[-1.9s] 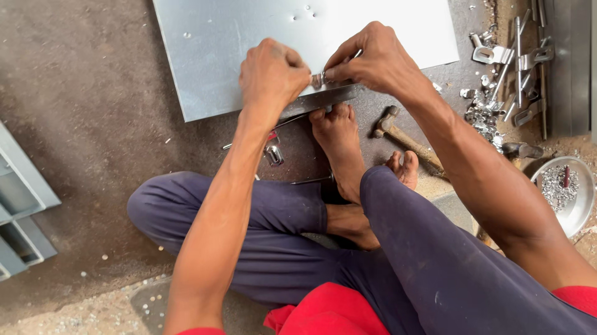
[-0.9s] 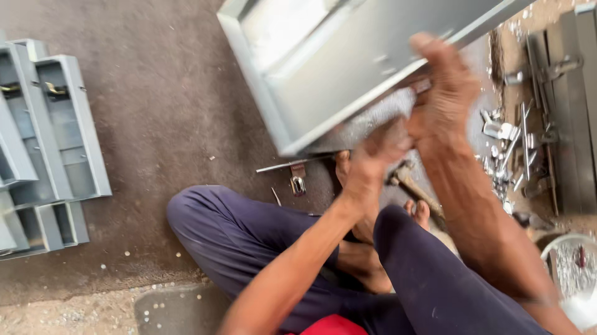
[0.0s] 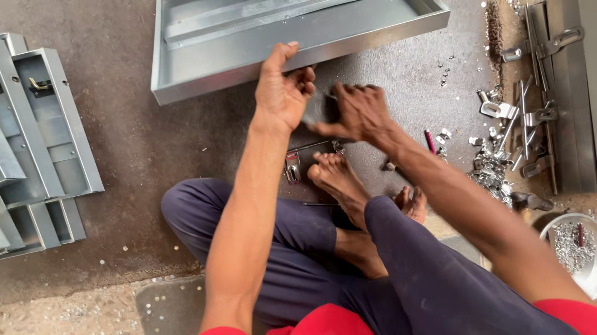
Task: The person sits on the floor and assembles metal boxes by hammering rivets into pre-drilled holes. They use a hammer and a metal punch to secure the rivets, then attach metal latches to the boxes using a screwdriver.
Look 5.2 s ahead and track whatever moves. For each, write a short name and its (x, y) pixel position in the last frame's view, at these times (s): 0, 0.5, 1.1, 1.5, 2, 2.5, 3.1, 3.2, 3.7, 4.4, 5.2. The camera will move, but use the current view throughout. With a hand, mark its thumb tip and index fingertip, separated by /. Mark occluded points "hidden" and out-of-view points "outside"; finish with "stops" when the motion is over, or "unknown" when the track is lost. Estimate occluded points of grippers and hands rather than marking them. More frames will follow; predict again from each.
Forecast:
galvanized metal box lid: (294, 28) (289, 76) (274, 75) (281, 85) (281, 85) (279, 70) (306, 56) (315, 45) (330, 59) (323, 37) (326, 19)
wooden-handled ball-peen hammer: (396, 169) (396, 169) (409, 173) (385, 137) (351, 119) (379, 103) (423, 72) (411, 80) (380, 108) (414, 125) (424, 144)
rectangular steel block: (319, 107) (325, 107) (333, 106) stops
left hand: (292, 47)/(296, 50) (313, 130)/(314, 131) (310, 122)/(307, 117) (312, 118)/(303, 109) (313, 122)/(290, 106) (311, 126)/(288, 107) (315, 101)/(317, 101) (328, 102)/(332, 102) (319, 116)/(299, 101) (316, 116)/(296, 99) (442, 143)/(465, 129)
right hand: (316, 128)/(344, 93) (385, 103)/(387, 107) (423, 187)/(441, 172) (420, 184)/(413, 178) (387, 166)/(386, 170) (308, 174)/(300, 162) (435, 136)/(429, 157) (426, 145)/(421, 166) (400, 162)/(400, 164) (411, 172)/(418, 184) (453, 144)/(456, 144)

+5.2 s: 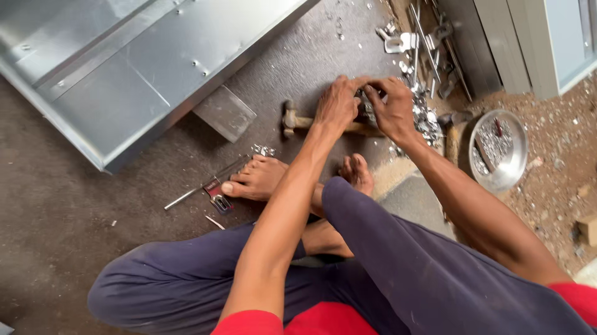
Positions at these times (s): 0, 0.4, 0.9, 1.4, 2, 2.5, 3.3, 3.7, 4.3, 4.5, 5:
galvanized metal box lid: (131, 51) (131, 51) (131, 51) (131, 51) (131, 51) (131, 51) (156, 15) (31, 7) outside (162, 35) (186, 28)
small shiny saddle bracket: (364, 98) (316, 121) (303, 124) (277, 102) (278, 105) (283, 123) (240, 100) hidden hidden hidden hidden
left hand: (353, 95)/(368, 72) (320, 126)/(311, 112) (302, 131)/(297, 118) (280, 112)/(281, 106) (277, 118)/(277, 112) (276, 128)/(276, 118) (178, 83)/(169, 46) unknown
right hand: (364, 90)/(367, 87) (339, 38)/(344, 32) (338, 1)/outside (310, 73)/(310, 68) (295, 122)/(292, 109) (292, 122)/(286, 112) (256, 96)/(247, 83) outside outside (235, 54)/(232, 71) (241, 67)/(242, 68)

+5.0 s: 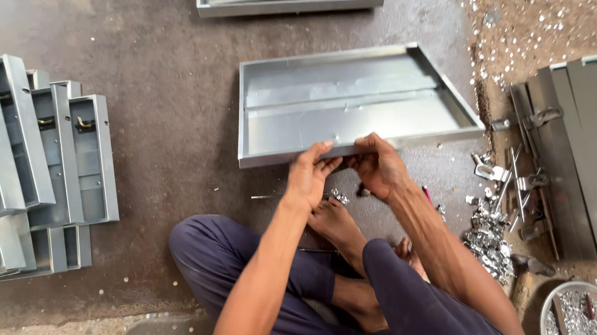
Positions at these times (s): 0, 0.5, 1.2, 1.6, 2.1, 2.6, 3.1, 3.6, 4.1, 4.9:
galvanized metal box lid: (350, 102) (345, 87) (332, 119) (331, 123) (335, 132) (335, 117) (353, 95) (352, 127) (349, 117) (351, 119)
wooden-handled ball-peen hammer: (366, 191) (366, 191) (402, 207) (364, 175) (393, 191) (417, 204) hidden hidden hidden (384, 177)
rectangular steel block: (335, 151) (333, 155) hidden hidden hidden hidden (326, 150) (313, 162) (299, 174) (299, 174)
left hand: (324, 145)/(326, 143) (314, 123)/(315, 122) (327, 172)/(318, 158) (327, 172)/(319, 159) (326, 171)/(317, 156) (323, 163)/(322, 155) (314, 103)/(317, 108) (333, 175)/(338, 174) (286, 137)/(264, 147) (292, 151)/(275, 142)
right hand: (362, 139)/(362, 140) (329, 160)/(336, 135) (429, 235)/(441, 218) (394, 219)/(396, 228) (389, 214)/(393, 222) (432, 236)/(440, 238) (315, 142)/(320, 116) (349, 168)/(351, 154) (358, 175)/(358, 155) (372, 214)/(377, 215)

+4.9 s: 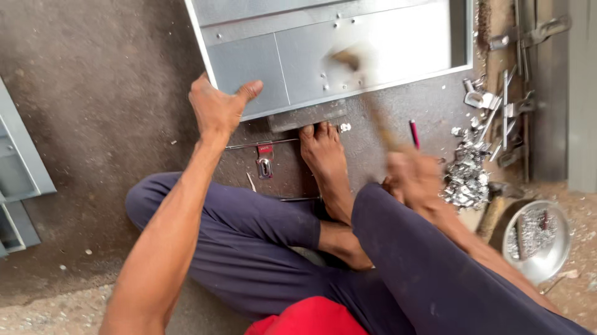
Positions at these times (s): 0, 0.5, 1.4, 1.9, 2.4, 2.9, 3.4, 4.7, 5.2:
galvanized metal box lid: (331, 37) (331, 44) (307, 34) (279, 70) stops
wooden-handled ball-peen hammer: (375, 112) (390, 126) (414, 149) stops
latch rod with red hasp: (265, 151) (265, 151) (265, 151) (265, 151) (229, 151) (267, 150) (306, 123) (274, 110) (274, 67)
small shiny rod guide bracket: (344, 128) (344, 128) hidden hidden hidden (351, 145) (349, 141) (257, 128) (339, 69)
left hand: (260, 84)/(236, 73) (259, 84)/(235, 80) outside (270, 149)/(262, 133) (243, 152)/(240, 136) (286, 156)/(308, 136) (298, 150)/(333, 131) (243, 141)/(249, 122) (316, 69)/(334, 62)
right hand: (356, 153)/(361, 153) (303, 137)/(314, 120) (307, 152)/(311, 132) (357, 129)/(354, 120) (346, 149)/(354, 138) (357, 155)/(357, 141) (356, 151)/(350, 133) (431, 63)/(435, 60) (440, 44)/(441, 44)

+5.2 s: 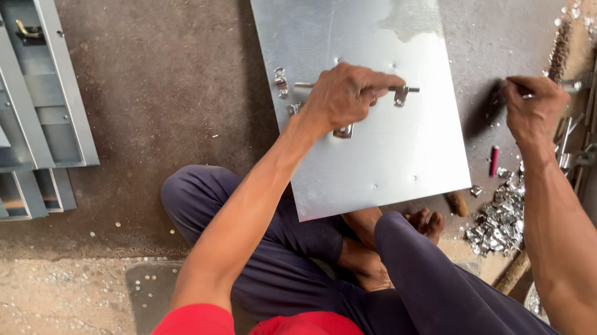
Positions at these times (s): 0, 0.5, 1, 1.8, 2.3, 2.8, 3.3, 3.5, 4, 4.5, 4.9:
galvanized metal box lid: (359, 84) (359, 84) (359, 84) (359, 84) (359, 84) (359, 84) (339, 97) (441, 112) (388, 60) (360, 70) (359, 41)
latch rod with red hasp: (350, 93) (312, 68) (274, 65) (275, 68) (279, 67) (272, 66) (312, 36) (524, 38) (414, 137) (392, 147) (392, 115)
small shiny rod guide bracket: (400, 94) (358, 64) (317, 61) (321, 64) (319, 59) (316, 56) hidden hidden hidden hidden hidden
left hand: (377, 89)/(397, 86) (339, 60)/(355, 52) (303, 68)/(317, 55) (313, 61)/(310, 56) (318, 56)/(316, 52) (306, 66)/(311, 52) (316, 137)/(296, 66) (461, 175)/(465, 55) (339, 151)/(370, 120) (322, 108)/(333, 100) (308, 76)/(330, 63)
right hand: (507, 80)/(508, 80) (446, 50)/(451, 49) (382, 49)/(383, 48) (319, 45)/(319, 40) (333, 63)/(341, 49) (326, 63)/(335, 44) (358, 44)/(347, 11) (499, 39)/(496, 6) (442, 75)/(420, 68) (414, 100)/(368, 87) (410, 89)/(384, 79)

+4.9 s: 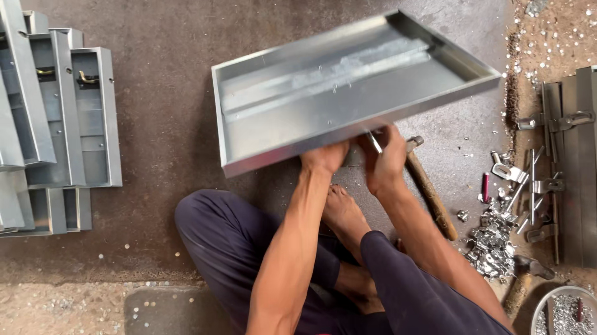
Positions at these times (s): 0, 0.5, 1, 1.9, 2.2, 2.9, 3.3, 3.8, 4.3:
galvanized metal box lid: (345, 88) (306, 56) (312, 122) (313, 120) (313, 114) (334, 124) (353, 112) (356, 103) (355, 102)
wooden-handled ball-peen hammer: (424, 186) (424, 186) (433, 187) (386, 146) (497, 168) (442, 121) (450, 123) (406, 151) hidden
latch rod with red hasp: (374, 142) (315, 112) (348, 205) hidden hidden (372, 205) (375, 196) (368, 183) (368, 188)
left hand: (305, 116)/(323, 106) (269, 66)/(293, 53) (308, 157)/(322, 149) (303, 146)/(315, 137) (304, 144)/(313, 135) (317, 156)/(326, 147) (332, 154)/(341, 146) (338, 163)/(366, 136) (332, 166)/(364, 138)
right hand: (386, 122)/(366, 116) (319, 105)/(344, 110) (427, 197)/(443, 189) (398, 186)/(397, 199) (437, 203)/(423, 204) (419, 191)/(432, 166) (423, 179)/(442, 175) (423, 194)/(416, 201) (439, 203)/(430, 209)

